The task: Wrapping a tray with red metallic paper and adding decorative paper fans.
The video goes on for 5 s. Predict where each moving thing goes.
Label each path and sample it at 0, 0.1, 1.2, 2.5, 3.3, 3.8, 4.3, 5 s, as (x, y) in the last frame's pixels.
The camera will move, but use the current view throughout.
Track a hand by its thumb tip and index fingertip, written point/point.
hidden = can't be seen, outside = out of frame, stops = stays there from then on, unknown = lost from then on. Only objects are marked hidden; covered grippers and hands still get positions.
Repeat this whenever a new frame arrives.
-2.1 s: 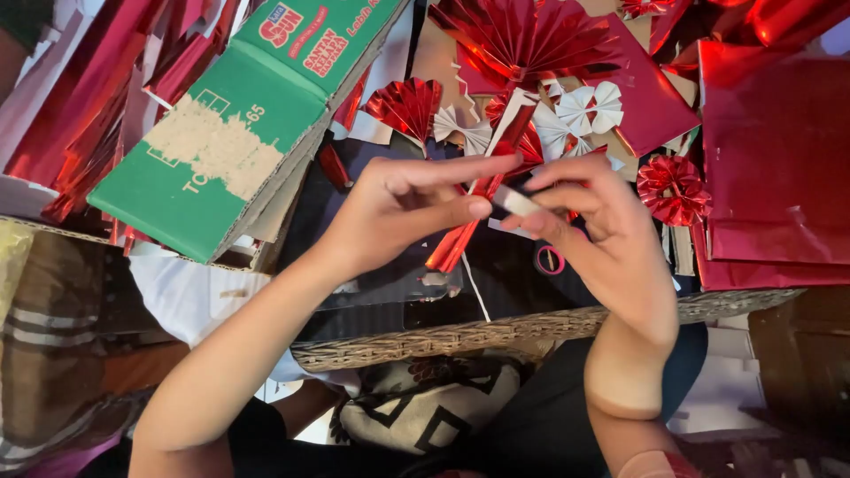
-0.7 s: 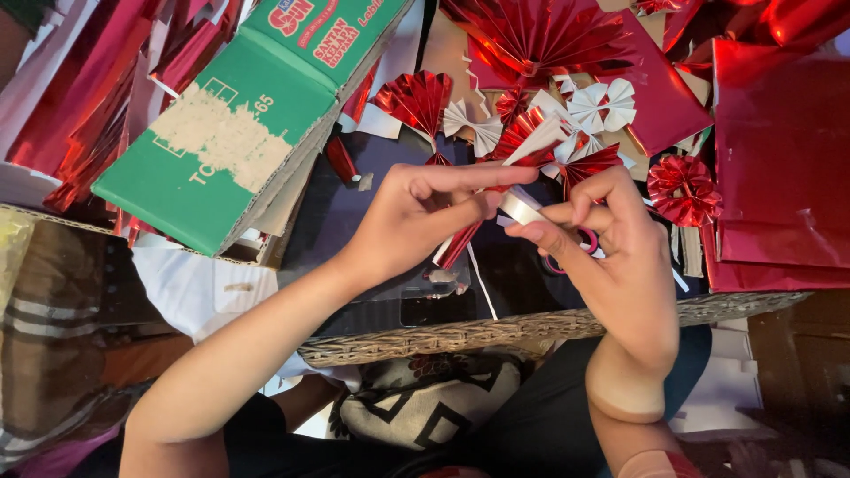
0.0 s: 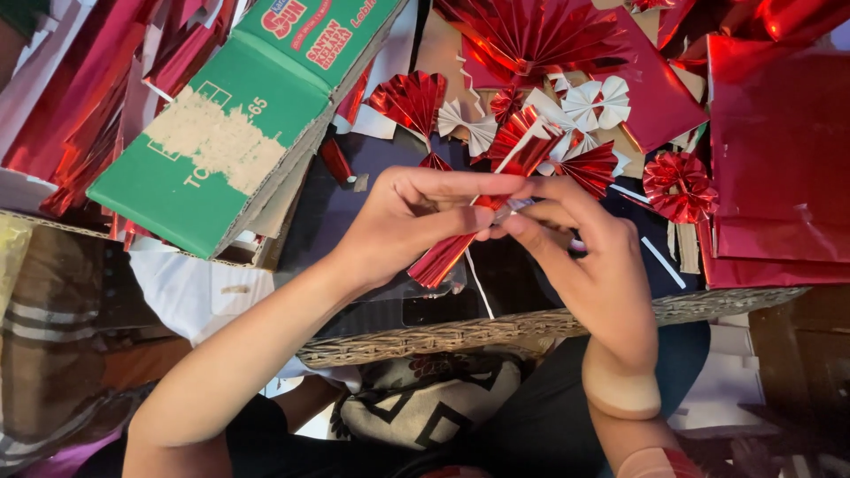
red and white pleated paper fan: (486, 206) (486, 203) (500, 207) (499, 203) (503, 198) (521, 209) (594, 199) (559, 180)
roll of clear tape: (531, 215) (531, 219) (563, 231) (557, 213) hidden hidden (513, 215) (493, 217)
left hand: (493, 217)/(518, 181) (490, 218)/(518, 180) (500, 240)/(525, 203) (496, 214)/(519, 177) (502, 208)/(519, 161) (514, 253)/(533, 204) (513, 248)/(506, 221) (513, 259)/(472, 243)
right hand: (513, 222)/(516, 200) (517, 221)/(513, 198) (510, 220)/(519, 223) (523, 206)/(547, 196) (526, 212)/(521, 201) (523, 221)/(524, 210) (603, 198)/(599, 198) (559, 176)/(584, 191)

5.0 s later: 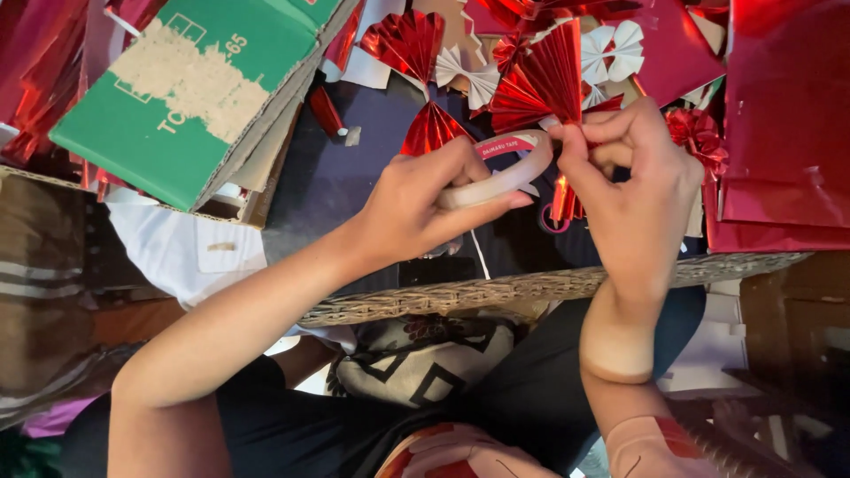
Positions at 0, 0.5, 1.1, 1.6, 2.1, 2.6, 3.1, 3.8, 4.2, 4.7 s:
red and white pleated paper fan: (567, 130) (565, 127) (593, 112) (570, 120) (563, 129) (559, 138) (556, 130) (557, 117) (558, 108) (553, 111)
roll of clear tape: (495, 169) (489, 174) (489, 173) (486, 198) (479, 208) (480, 211) (484, 210) (494, 205) (492, 195) (487, 206)
left hand: (516, 213)/(472, 197) (511, 211)/(473, 197) (511, 203)/(474, 158) (497, 222)/(534, 161) (489, 239)/(541, 169) (491, 246)/(548, 165) (504, 250)/(550, 153) (517, 243)/(550, 133) (513, 220)/(526, 135) (502, 237)/(543, 123)
right hand: (567, 126)/(594, 142) (573, 125)/(586, 151) (598, 113)/(622, 126) (568, 130)/(598, 136) (558, 136)/(585, 146) (566, 155)/(587, 145) (550, 144)/(564, 138) (573, 131)/(561, 121) (555, 117)/(605, 98) (554, 119)/(567, 103)

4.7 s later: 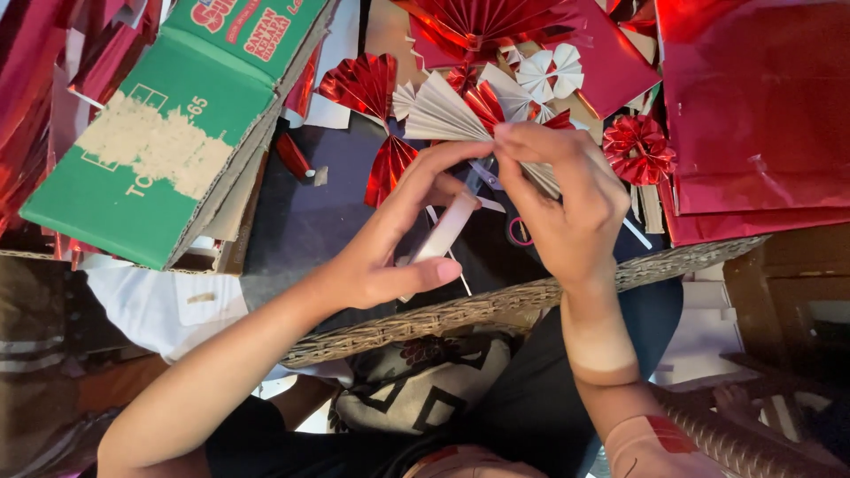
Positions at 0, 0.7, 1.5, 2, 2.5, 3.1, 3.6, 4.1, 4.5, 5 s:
red and white pleated paper fan: (497, 139) (494, 135) (504, 138) (511, 146) (526, 183) (524, 204) (492, 146) (467, 172) (484, 207) (492, 193)
roll of clear tape: (442, 236) (438, 232) (449, 234) (453, 240) (454, 258) (446, 273) (433, 224) (470, 214) stops
pink and black scissors: (511, 210) (511, 210) (511, 210) (561, 225) (540, 266) (564, 272) (544, 229) (551, 216) (559, 201) (559, 201)
left hand: (458, 265)/(486, 154) (459, 266)/(487, 142) (472, 296)/(493, 138) (463, 307)/(500, 140) (457, 314)/(518, 177) (446, 336)/(524, 204) (462, 267)/(489, 147) (478, 196)/(479, 178) (484, 231)/(454, 172) (489, 217)/(437, 171)
right hand: (500, 146)/(507, 132) (495, 160)/(520, 109) (517, 232)/(520, 214) (584, 256)/(595, 233) (555, 294)/(550, 271) (565, 280)/(554, 264) (563, 252)/(573, 237) (523, 215)/(516, 177) (488, 220)/(490, 193) (493, 197)/(497, 190)

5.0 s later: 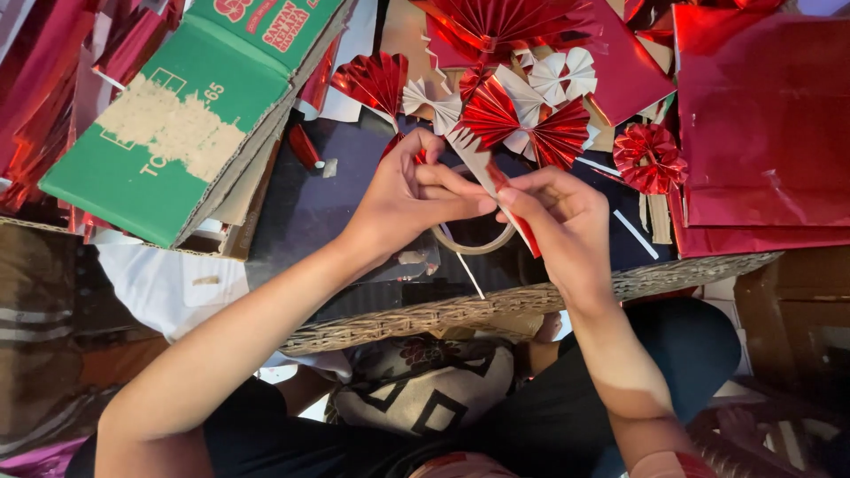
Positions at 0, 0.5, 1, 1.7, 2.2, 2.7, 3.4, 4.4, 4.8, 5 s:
red and white pleated paper fan: (497, 190) (495, 197) (502, 186) (489, 188) (463, 167) (459, 137) (487, 146) (476, 180) stops
left hand: (492, 212)/(444, 165) (488, 222)/(445, 155) (486, 205)/(455, 142) (482, 198)/(440, 150) (456, 173)/(423, 125) (448, 153)/(428, 99) (439, 127)/(448, 102) (456, 203)/(467, 100) (475, 227)/(473, 99) (481, 227)/(470, 100)
right hand: (497, 194)/(503, 188) (501, 201)/(502, 197) (504, 193)/(511, 189) (490, 193)/(500, 196) (477, 214)/(491, 159) (510, 174)/(521, 168) (535, 178)/(540, 155) (522, 206)/(518, 170) (505, 234)/(508, 153) (500, 232)/(512, 143)

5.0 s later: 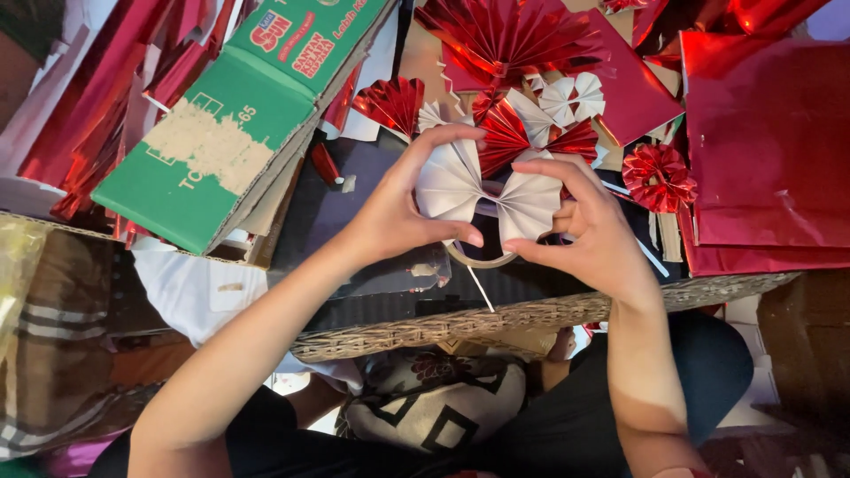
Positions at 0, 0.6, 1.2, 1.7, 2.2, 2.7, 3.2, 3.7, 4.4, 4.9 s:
red and white pleated paper fan: (489, 197) (492, 205) (500, 185) (499, 205) (505, 205) (508, 204) (502, 206) (507, 210) (502, 208) (499, 206)
left hand: (489, 245)/(479, 126) (489, 261)/(493, 138) (474, 218)/(480, 131) (485, 243)/(497, 144) (490, 239)/(504, 144) (491, 241)/(502, 145) (491, 232)/(498, 135) (493, 249)/(510, 157) (498, 243)/(502, 148) (492, 217)/(503, 143)
right hand: (508, 250)/(520, 166) (508, 255)/(519, 163) (521, 220)/(545, 168) (509, 250)/(519, 166) (517, 248)/(524, 145) (509, 244)/(534, 135) (500, 251)/(525, 140) (506, 240)/(537, 133) (496, 266)/(514, 156) (489, 262)/(514, 153)

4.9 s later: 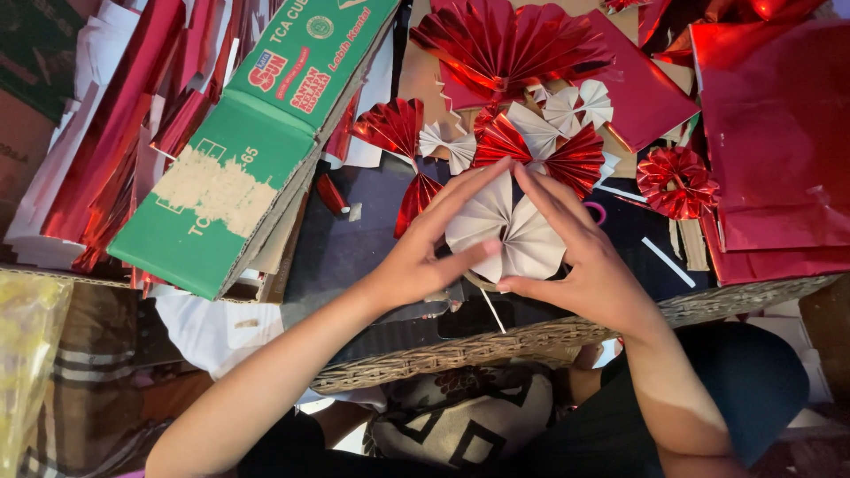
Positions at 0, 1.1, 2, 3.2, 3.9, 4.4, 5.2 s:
red and white pleated paper fan: (506, 230) (504, 232) (498, 187) (513, 214) (509, 218) (498, 221) (510, 221)
left hand: (499, 244)/(505, 167) (497, 237)/(475, 179) (471, 209)/(455, 184) (497, 264)/(502, 171) (510, 278)/(510, 172) (495, 258)/(483, 149) (504, 284)/(511, 173)
right hand: (502, 286)/(519, 173) (498, 295)/(520, 167) (524, 251)/(537, 180) (541, 238)/(539, 182) (528, 245)/(521, 186) (524, 263)/(520, 187) (522, 250)/(524, 174)

